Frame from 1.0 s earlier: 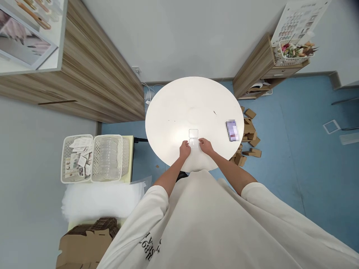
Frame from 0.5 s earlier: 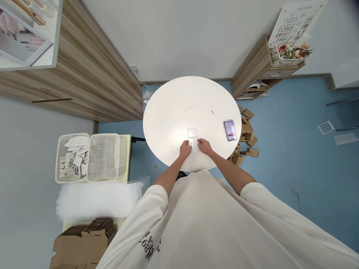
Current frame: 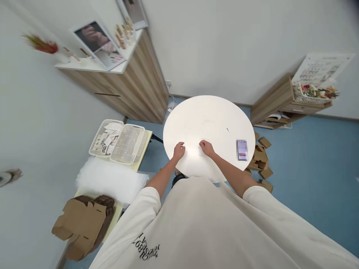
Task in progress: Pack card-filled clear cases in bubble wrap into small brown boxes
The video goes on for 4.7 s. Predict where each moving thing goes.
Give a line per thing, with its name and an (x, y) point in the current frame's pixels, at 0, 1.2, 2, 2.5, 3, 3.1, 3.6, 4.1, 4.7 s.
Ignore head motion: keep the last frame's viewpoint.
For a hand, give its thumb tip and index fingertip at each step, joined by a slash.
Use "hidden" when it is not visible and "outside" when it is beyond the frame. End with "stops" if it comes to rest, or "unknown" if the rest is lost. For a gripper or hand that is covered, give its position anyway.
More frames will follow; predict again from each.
small printed card: hidden hidden hidden (109, 129) (171, 135) (180, 138) (202, 151) stops
left hand: (184, 148)/(184, 144) (106, 144)/(107, 142) (102, 144)/(106, 143) (106, 129)/(109, 127) (168, 132)/(169, 131) (178, 136)/(179, 134) (199, 147)/(201, 146) (196, 150)/(197, 148) (199, 153)/(198, 150)
right hand: (202, 144)/(199, 146) (125, 144)/(124, 145) (126, 143)/(125, 144) (132, 141)/(131, 142) (177, 141)/(177, 138) (185, 143)/(185, 140) (205, 152)/(205, 152) (209, 155)/(208, 155) (209, 155)/(207, 154)

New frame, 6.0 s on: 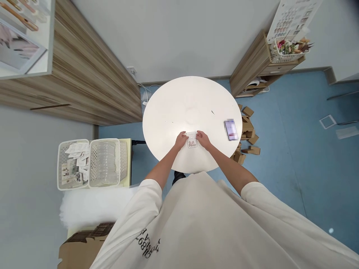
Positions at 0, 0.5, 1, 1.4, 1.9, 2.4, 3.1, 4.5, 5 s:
clear plastic hinged case: (192, 140) (191, 143) (191, 142) (191, 142) (173, 140) stops
small printed card: (192, 143) (191, 143) (191, 143) (191, 142) (173, 140) stops
left hand: (188, 137)/(187, 133) (188, 149)/(189, 144) (186, 158)/(191, 149) (186, 158)/(190, 149) (169, 156)/(173, 146) (164, 157)/(169, 148) (166, 182)/(165, 172) (117, 220)/(121, 214) (118, 221)/(121, 215)
right hand: (197, 139)/(197, 132) (198, 149)/(195, 142) (199, 155)/(195, 147) (197, 155)/(194, 147) (181, 155)/(177, 145) (177, 157)/(175, 146) (182, 172)/(178, 165) (127, 206)/(126, 200) (116, 206)/(115, 201)

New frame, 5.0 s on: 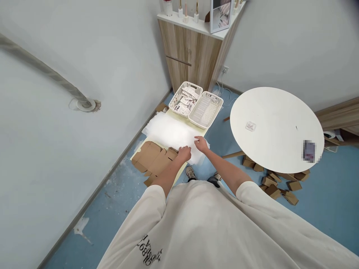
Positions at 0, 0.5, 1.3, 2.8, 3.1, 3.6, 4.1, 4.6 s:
bubble wrap sheet: (175, 134) (177, 135) (260, 150) (273, 139) (273, 139) (269, 140) stops
left hand: (189, 153)/(190, 151) (201, 146)/(201, 139) (258, 155)/(261, 145) (267, 150)/(276, 148) (269, 149)/(277, 148) (269, 145)/(268, 142) (261, 144)/(265, 138) (247, 129)/(253, 123)
right hand: (196, 141)/(194, 138) (212, 133)/(207, 130) (285, 150)/(283, 144) (292, 132)/(290, 128) (288, 145)/(282, 141) (277, 149)/(278, 142) (265, 151)/(268, 141) (259, 150)/(264, 138)

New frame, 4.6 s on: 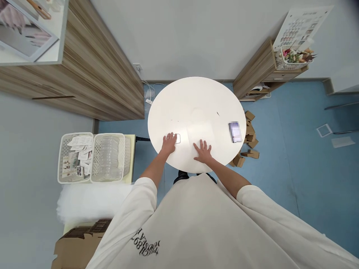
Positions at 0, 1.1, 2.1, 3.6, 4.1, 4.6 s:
clear plastic hinged case: (176, 138) (203, 146) (203, 145) hidden hidden hidden
small printed card: (176, 138) (204, 146) hidden hidden hidden hidden
left hand: (172, 145)/(176, 135) (203, 153)/(204, 143) (205, 149)/(202, 143) (200, 152)/(206, 146) (202, 155)/(204, 149) (201, 144)/(200, 144)
right hand: (194, 159)/(195, 143) (211, 163)/(210, 157) (209, 145)/(210, 146) (211, 145)/(210, 141) (208, 154)/(204, 149) (204, 145)/(203, 144)

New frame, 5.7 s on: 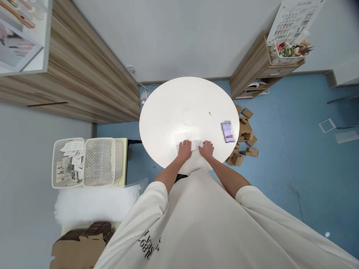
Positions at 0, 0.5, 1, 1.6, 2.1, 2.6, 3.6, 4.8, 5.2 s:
left hand: (190, 151)/(192, 141) (191, 150)/(194, 140) (192, 149)/(191, 137) (190, 150)/(190, 137) (182, 149)/(178, 142) (181, 150)/(177, 149) (189, 148)/(191, 145) (188, 150)/(189, 147) (185, 145)/(182, 140)
right hand: (200, 146)/(203, 144) (200, 147)/(200, 145) (195, 149)/(198, 141) (194, 148)/(192, 143) (193, 149)/(191, 145) (193, 149)/(191, 145) (197, 150)/(192, 147) (193, 149)/(190, 147) (190, 139)/(188, 136)

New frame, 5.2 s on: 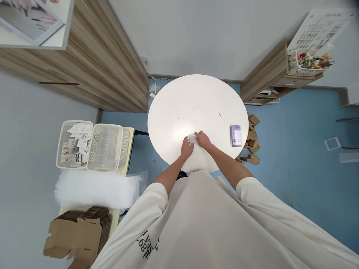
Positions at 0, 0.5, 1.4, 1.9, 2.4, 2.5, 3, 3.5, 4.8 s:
bubble wrap sheet: (192, 139) (194, 138) (165, 134) stops
flat brown cardboard box blank: (73, 238) (73, 238) (73, 238) (73, 238) (73, 238) (73, 238) (73, 238) (80, 233) (64, 246)
left hand: (192, 144)/(189, 137) (190, 152)/(195, 142) (164, 146)/(167, 136) (168, 155)/(170, 143) (172, 183)/(169, 172) (167, 188)/(163, 177) (125, 225)/(117, 218) (96, 249)/(92, 245) outside
right hand: (197, 138)/(195, 135) (198, 142)/(199, 140) (172, 143)/(171, 136) (183, 151)/(182, 145) (183, 175)/(180, 168) (178, 178)/(174, 172) (134, 208)/(130, 203) (101, 236)/(96, 233) (64, 251)/(63, 248)

